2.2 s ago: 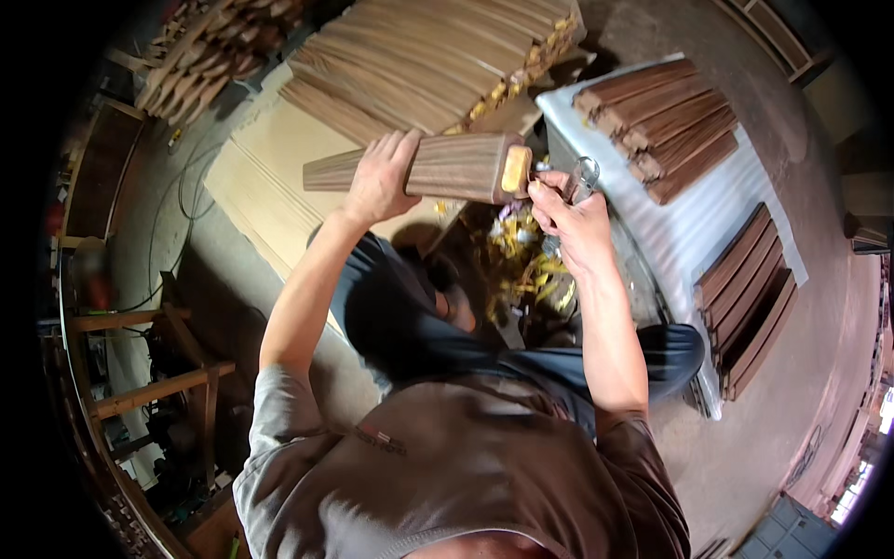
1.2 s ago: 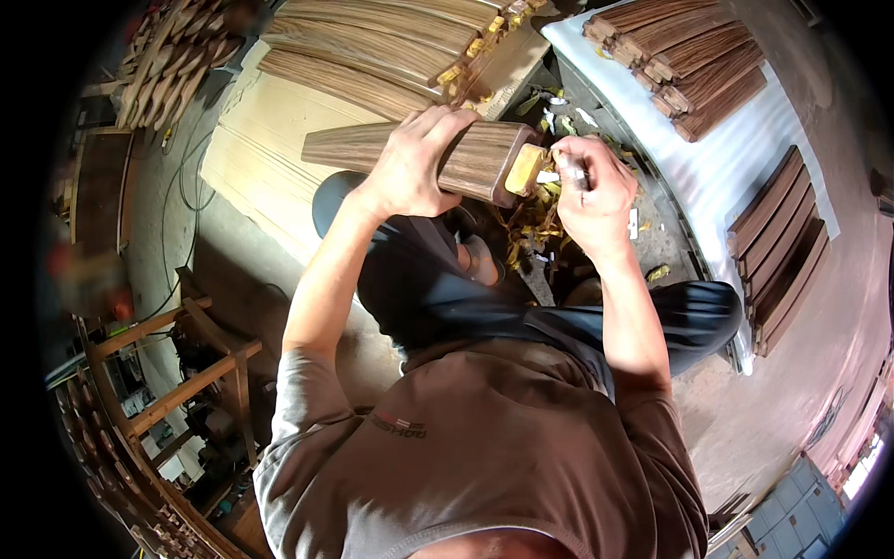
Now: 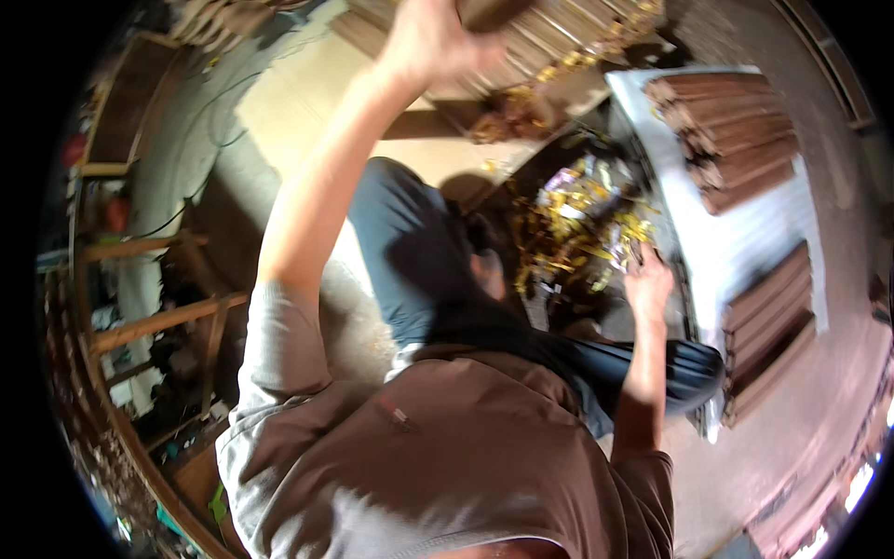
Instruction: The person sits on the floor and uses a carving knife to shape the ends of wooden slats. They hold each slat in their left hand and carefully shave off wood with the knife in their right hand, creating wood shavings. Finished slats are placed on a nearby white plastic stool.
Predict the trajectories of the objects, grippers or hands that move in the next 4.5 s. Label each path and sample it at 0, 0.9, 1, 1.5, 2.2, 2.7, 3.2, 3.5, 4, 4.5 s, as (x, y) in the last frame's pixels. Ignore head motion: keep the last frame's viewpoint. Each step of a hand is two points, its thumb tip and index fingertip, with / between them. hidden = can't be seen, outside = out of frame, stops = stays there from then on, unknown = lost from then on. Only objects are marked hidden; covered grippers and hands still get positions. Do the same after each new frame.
curved wooden slat: (489, 11) (611, 55) (628, 77) (707, 190) (753, 210) (741, 177) (753, 186) stops
curved wooden slat: (414, 67) (414, 67) (414, 67) (414, 67) (414, 67) (414, 67) (414, 67) (411, 69) (436, 115) (453, 164)
metal carving knife: (636, 256) (671, 252) (684, 246) (698, 265) (741, 238) (733, 195) (743, 206) (646, 274) (589, 218) (584, 238)
left hand: (487, 27)/outside outside outside (722, 126)/(701, 96) (504, 242)/(505, 234) (518, 255)/(515, 241) (437, 116)/(432, 126) (471, 112)/(466, 122) (485, 160)/(492, 157) (520, 202)/(528, 197)
right hand: (630, 253)/(636, 250) (631, 238)/(664, 232) (633, 248)/(667, 239) (670, 242)/(696, 225) (737, 218)/(739, 222) (730, 192)/(732, 197) (740, 206)/(735, 203) (642, 272)/(639, 278) (558, 216)/(556, 212) (554, 235)/(554, 234)

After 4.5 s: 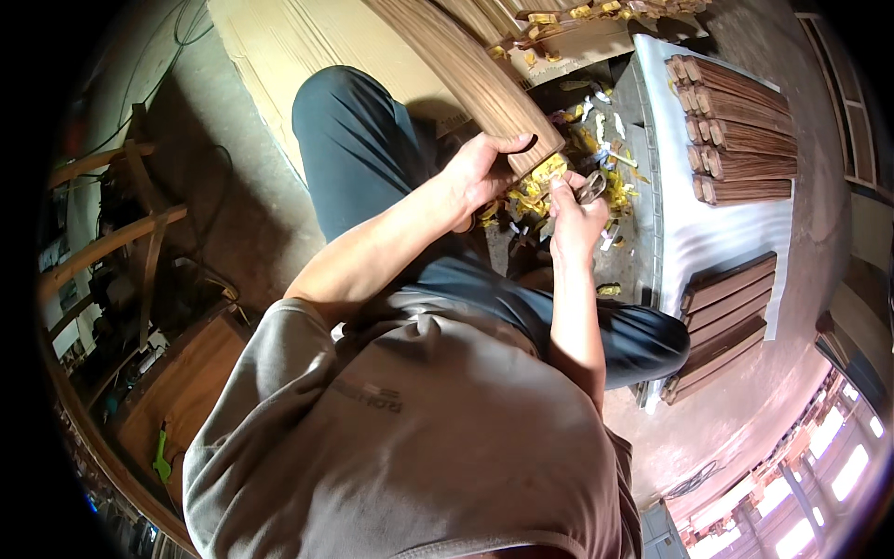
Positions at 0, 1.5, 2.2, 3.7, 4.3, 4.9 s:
curved wooden slat: (468, 73) (444, 67) (427, 59) (458, 67) (503, 74) (532, 91)
metal carving knife: (588, 190) (583, 217) (518, 182) (597, 211) (707, 257) (554, 69)
left hand: (528, 134)/(534, 130) (489, 100)/(504, 91) (467, 92)/(493, 85) (440, 64)/(492, 67) outside/(507, 21) (512, 29)/(559, 56)
right hand: (555, 179)/(555, 177) (561, 184)/(561, 182) (529, 150)/(521, 131) (567, 197)/(601, 168) (675, 215)/(674, 198) (560, 73)/(549, 34)

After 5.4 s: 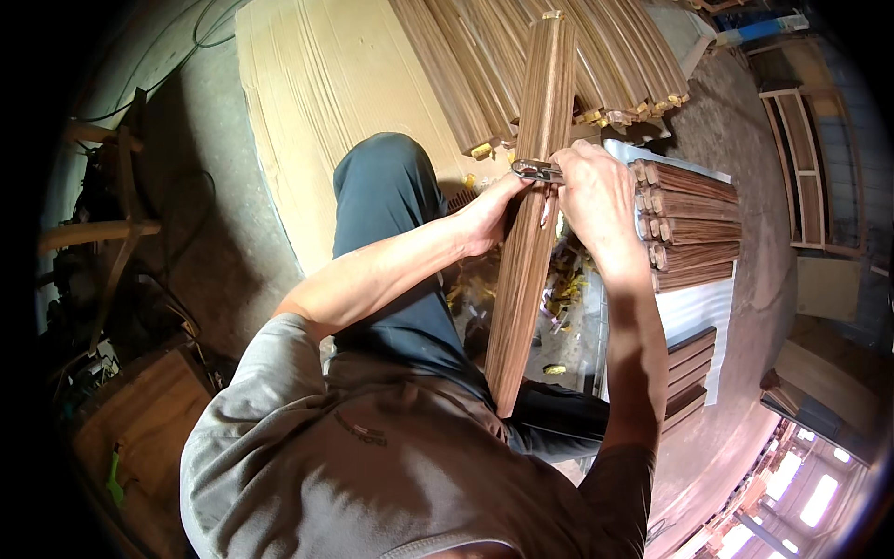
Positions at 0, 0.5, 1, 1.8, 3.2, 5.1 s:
curved wooden slat: (532, 212) (529, 215) (535, 217) (551, 115) (496, 173) (500, 175)
metal carving knife: (539, 172) (557, 194) (542, 182) (635, 309) (620, 286) (600, 290)
left hand: (534, 168)/(550, 190) (531, 158)/(551, 189) (541, 176)/(555, 191) (582, 121)/(565, 97) (519, 218)/(577, 186) (526, 244)/(580, 215)
right hand: (564, 169)/(564, 167) (567, 193)/(561, 167) (564, 181)/(568, 173) (631, 302)/(628, 297) (596, 258)/(590, 253) (580, 267)/(582, 268)

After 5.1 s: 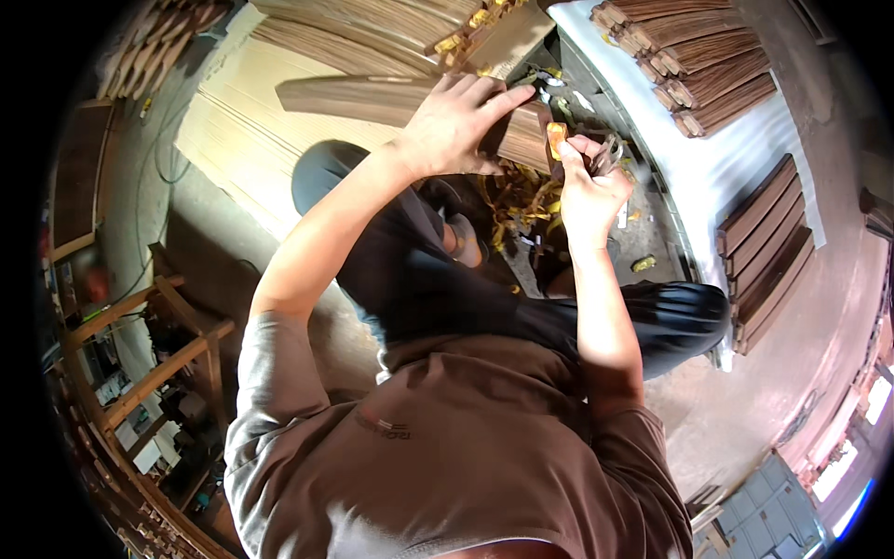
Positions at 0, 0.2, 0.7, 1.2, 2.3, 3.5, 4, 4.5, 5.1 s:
curved wooden slat: (416, 109) (425, 114) (419, 131) (413, 129) (441, 149) (418, 126) (411, 125) (407, 121) (405, 119)
metal carving knife: (603, 157) (594, 159) (630, 217) (602, 208) (620, 271) (546, 249) (552, 245) (597, 185) (587, 147)
left hand: (496, 152)/(523, 91) (492, 156)/(527, 110) (470, 180)/(518, 138) (455, 180)/(506, 136) (464, 206)/(529, 159) (454, 172)/(505, 126) (458, 172)/(504, 132) (460, 176)/(503, 134) (461, 168)/(505, 120)
right hand: (565, 144)/(567, 143) (570, 160)/(577, 159) (644, 180)/(625, 177) (586, 197)/(597, 185) (619, 268)/(619, 252) (538, 251)/(534, 241) (546, 242)/(540, 229) (565, 182)/(580, 179) (561, 153)/(570, 168)

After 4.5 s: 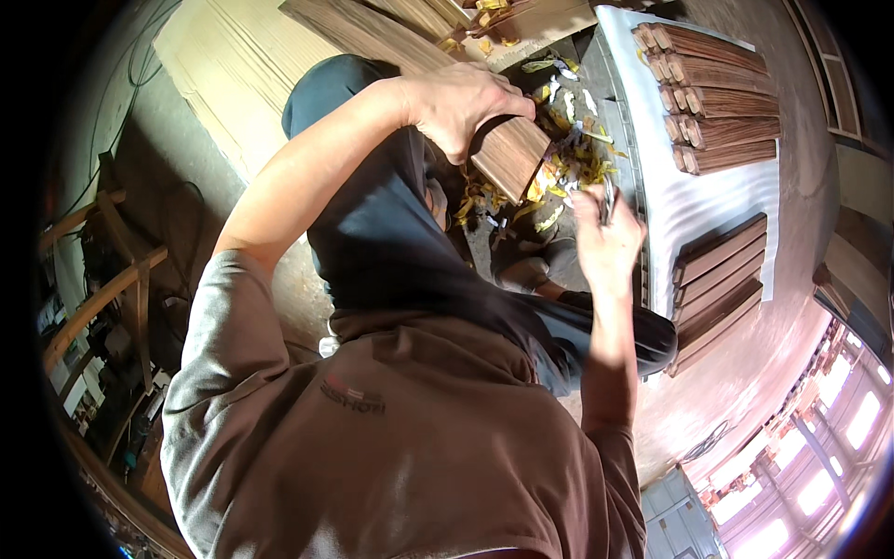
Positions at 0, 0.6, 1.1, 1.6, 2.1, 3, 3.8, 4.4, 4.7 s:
curved wooden slat: (426, 73) (426, 68) (434, 52) (428, 40) (423, 50) (409, 51) (354, 83) (366, 17) outside
metal carving knife: (606, 204) (604, 161) (605, 226) (624, 217) (551, 200) (622, 158) (533, 200) (554, 156) (616, 169)
left hand: (464, 149)/(526, 120) (469, 141)/(535, 107) (470, 119)/(536, 77) (478, 95)/(538, 52) (465, 108)/(530, 74) (470, 115)/(527, 76) (350, 59)/(377, 58) (399, 48)/(411, 33) (591, 69)/outside
right hand: (576, 191)/(589, 192) (576, 158)/(578, 175) (560, 220)/(559, 228) (613, 218)/(618, 219) (558, 179)/(567, 159) (607, 151)/(608, 148) (534, 187)/(524, 164) (551, 160)/(543, 148) (587, 184)/(664, 139)

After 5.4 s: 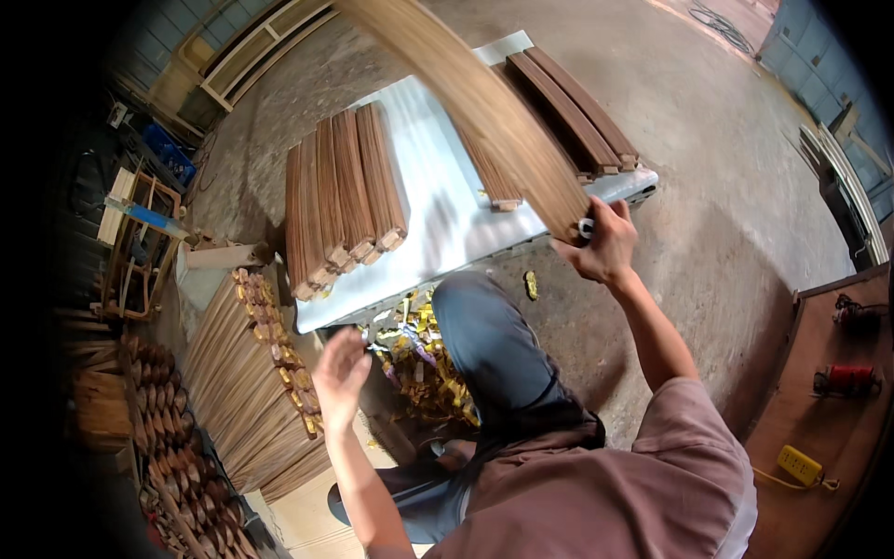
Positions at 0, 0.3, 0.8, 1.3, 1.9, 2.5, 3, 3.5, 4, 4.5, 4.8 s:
curved wooden slat: (475, 105) (552, 154) (550, 122) (535, 112) (505, 135) stops
curved wooden slat: (306, 472) (306, 472) (306, 472) (306, 472) (306, 472) (310, 469) (308, 479) (314, 500) (331, 495) (332, 489) (342, 484)
metal carving knife: (585, 228) (607, 242) (620, 211) (611, 187) (554, 158) (431, 253) (352, 412) (360, 445) (386, 433) (375, 438) (396, 472)
left hand: (369, 359)/(352, 332) (363, 419)/(354, 408) (372, 428)/(364, 420) (376, 428)/(368, 420) (339, 428)/(337, 428) (338, 435)/(344, 435) (331, 464)/(333, 456) (372, 477)/(371, 475) (351, 471)/(362, 447) (349, 474)/(355, 452) (350, 479)/(356, 461)
right hand: (559, 241)/(584, 208) (595, 253)/(615, 241) (581, 199)/(598, 192) (580, 186)/(573, 174) (551, 163)/(557, 156) (430, 274)/(440, 267) (358, 435)/(351, 423) (364, 457)/(361, 456) (390, 444)/(383, 447) (375, 448)/(372, 446) (395, 464)/(378, 474)

